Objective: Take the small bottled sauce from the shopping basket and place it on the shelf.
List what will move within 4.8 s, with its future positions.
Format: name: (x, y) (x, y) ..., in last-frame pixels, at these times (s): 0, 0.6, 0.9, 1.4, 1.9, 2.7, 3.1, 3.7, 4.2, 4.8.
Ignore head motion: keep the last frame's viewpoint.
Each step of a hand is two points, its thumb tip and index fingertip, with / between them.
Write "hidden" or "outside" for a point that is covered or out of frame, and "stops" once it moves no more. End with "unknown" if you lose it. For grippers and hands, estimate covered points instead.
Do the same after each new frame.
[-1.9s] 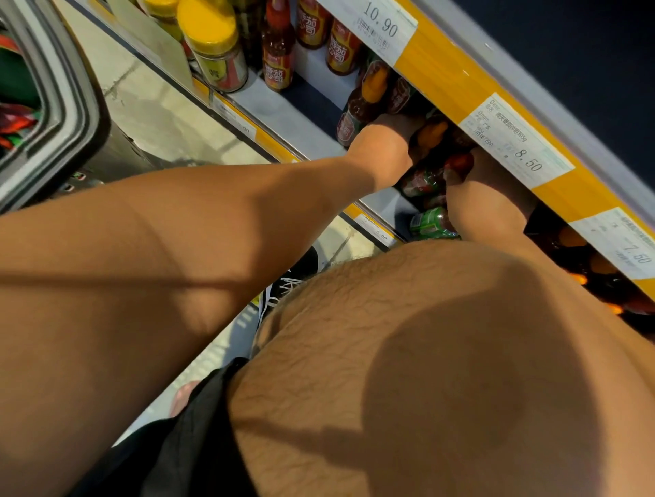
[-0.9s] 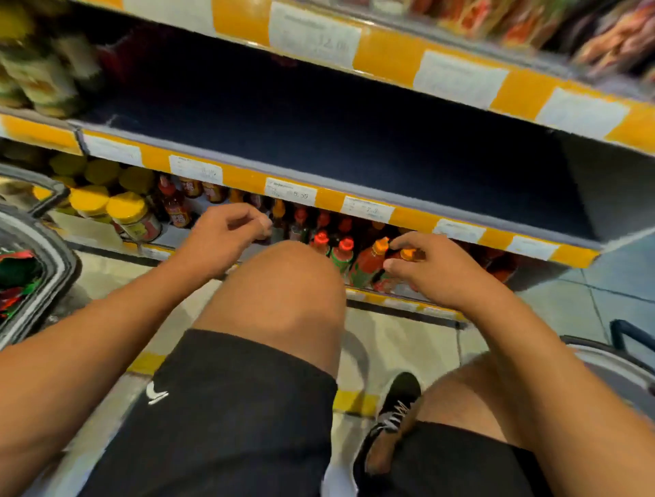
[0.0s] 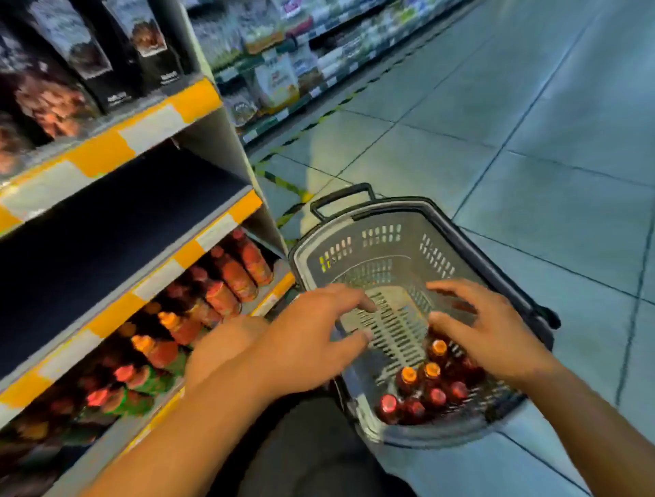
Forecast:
orange-capped sauce bottle with green label: (407, 382) (407, 382) (407, 382) hidden hidden (400, 319) (356, 266) outside outside outside
orange-capped sauce bottle with green label: hidden (446, 328) (440, 325) (439, 323) (439, 322) (431, 330) (400, 311) (136, 290) outside (18, 475)
left hand: (371, 330)/(376, 309) (420, 352)/(418, 346) (417, 366)/(413, 357) (400, 384)/(414, 373) (402, 387)/(413, 383) (397, 306)/(392, 295) (347, 252)/(338, 251) outside outside outside
right hand: (429, 316)/(423, 289) (444, 343)/(444, 328) (446, 346)/(445, 338) (438, 338)/(436, 340) (438, 344)/(435, 341) (434, 338)/(433, 339) (403, 304)/(408, 312) (152, 295)/(143, 273) outside (27, 463)/(7, 464)

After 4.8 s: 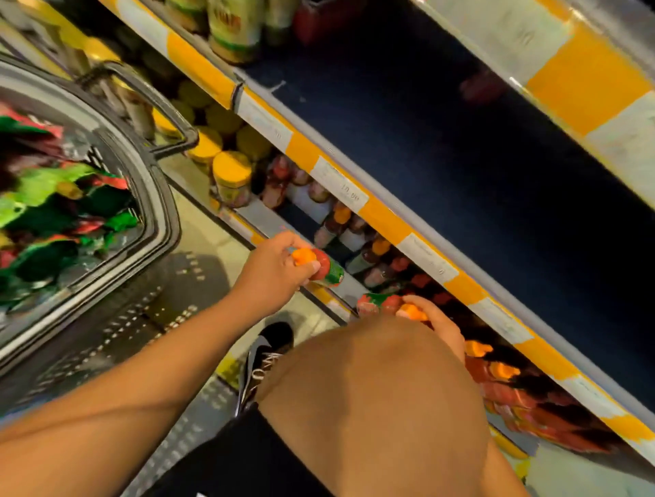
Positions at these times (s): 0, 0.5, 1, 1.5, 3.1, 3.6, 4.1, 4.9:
orange-capped sauce bottle with green label: (321, 265) (343, 269) (360, 272) (365, 273) (348, 252) (353, 241) (356, 238) hidden
orange-capped sauce bottle with green label: (387, 306) (379, 301) (373, 297) (374, 296) (354, 279) stops
left hand: (318, 264)/(308, 256) (350, 271)/(344, 267) (369, 275)/(362, 267) (371, 277)/(364, 268) (347, 263)/(339, 250) (343, 250)/(337, 252) (347, 262)/(348, 255) outside
right hand: (399, 314)/(401, 299) (389, 300)/(391, 287) (380, 296)/(387, 284) (379, 292)/(384, 294) (366, 311)/(377, 265) unknown

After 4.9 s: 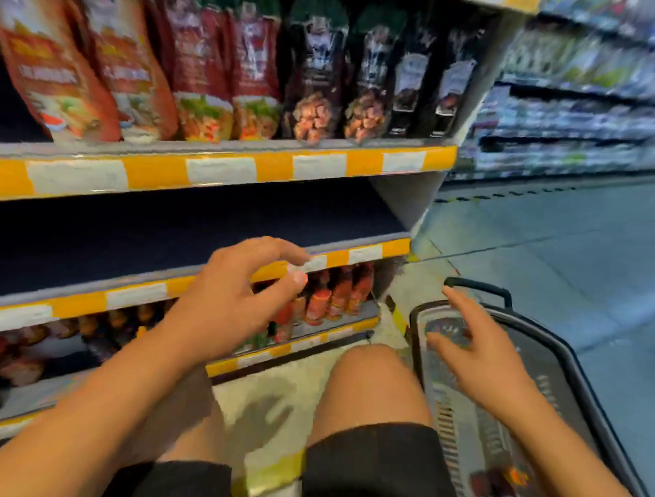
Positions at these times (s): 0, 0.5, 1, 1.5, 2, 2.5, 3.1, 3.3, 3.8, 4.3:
orange-capped sauce bottle with green label: hidden outside outside outside outside (498, 482) (512, 421) (517, 395) (464, 316) (171, 288)
orange-capped sauce bottle with green label: hidden (552, 495) (529, 484) (501, 478) hidden hidden (492, 493) (495, 474) (512, 370) (367, 284)
left hand: (302, 272)/(310, 263) (606, 427)/(590, 414) (529, 496)/(522, 483) outside outside outside/(500, 496) (513, 423)/(513, 410) (521, 396)/(514, 387) (445, 331)/(442, 305) (141, 317)/(119, 294)
right hand: (432, 336)/(443, 286) (574, 491)/(585, 451) outside/(535, 481) (516, 490)/(514, 489) (514, 474)/(509, 478) (512, 463)/(509, 466) (506, 481)/(508, 482) (503, 472)/(511, 483) (534, 392)/(548, 377) (397, 317)/(406, 287)

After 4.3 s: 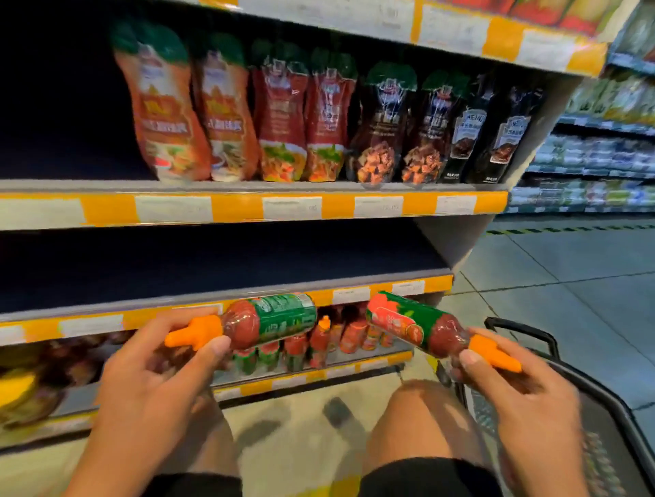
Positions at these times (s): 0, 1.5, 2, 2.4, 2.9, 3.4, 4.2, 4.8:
orange-capped sauce bottle with green label: (256, 321) (118, 386) (135, 369) (139, 364) (141, 370) stops
orange-capped sauce bottle with green label: (430, 328) (181, 380) (166, 372) (165, 367) stops
left hand: (232, 347)/(218, 325) (121, 389)/(107, 391) (142, 366)/(134, 365) (147, 357)/(135, 362) (130, 386)/(130, 381) (145, 336)/(156, 334) (573, 453)/(569, 430) outside
right hand: (462, 365)/(473, 336) (193, 380)/(174, 375) (161, 371)/(172, 360) (160, 362)/(172, 359) (204, 377)/(213, 367) (288, 357)/(285, 331) outside/(653, 489) outside

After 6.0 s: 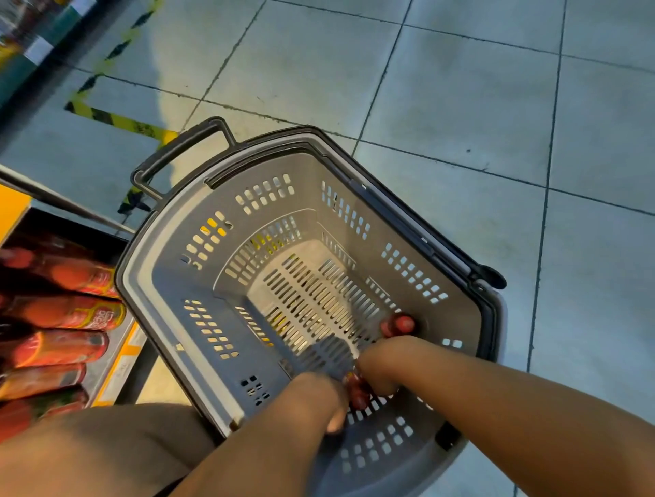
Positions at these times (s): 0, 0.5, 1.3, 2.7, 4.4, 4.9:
small red-capped sauce bottle: hidden hidden (313, 360) hidden outside outside
small red-capped sauce bottle: hidden hidden (333, 352) hidden outside outside
left hand: (323, 426)/(328, 403) (318, 408)/(338, 386) (310, 364)/(308, 344) unknown
right hand: (377, 386)/(356, 381) (389, 391)/(364, 382) (344, 347)/(344, 339) unknown

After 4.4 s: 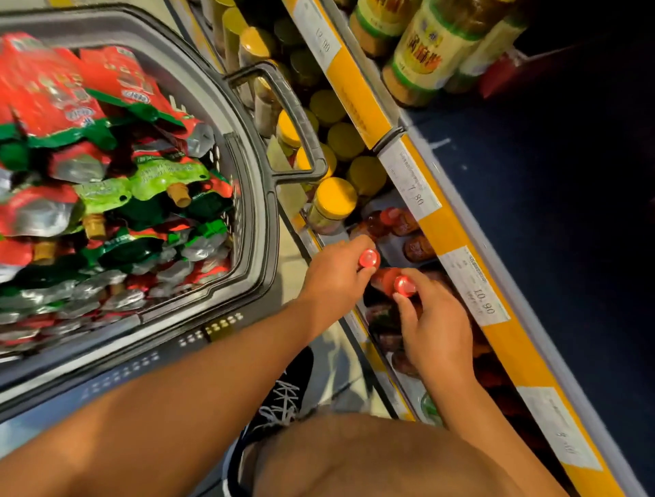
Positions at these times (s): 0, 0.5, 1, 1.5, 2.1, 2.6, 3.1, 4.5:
small red-capped sauce bottle: (366, 260) (395, 249) (401, 242) (389, 257) hidden hidden hidden hidden
small red-capped sauce bottle: (391, 282) (405, 276) (415, 267) (404, 281) hidden hidden hidden hidden
left hand: (373, 267)/(370, 260) (384, 252)/(384, 247) (384, 257)/(397, 239) (381, 326)/(384, 309) outside unknown
right hand: (399, 291)/(401, 270) (400, 276)/(418, 266) (416, 279)/(418, 285) (426, 366)/(452, 338) outside unknown

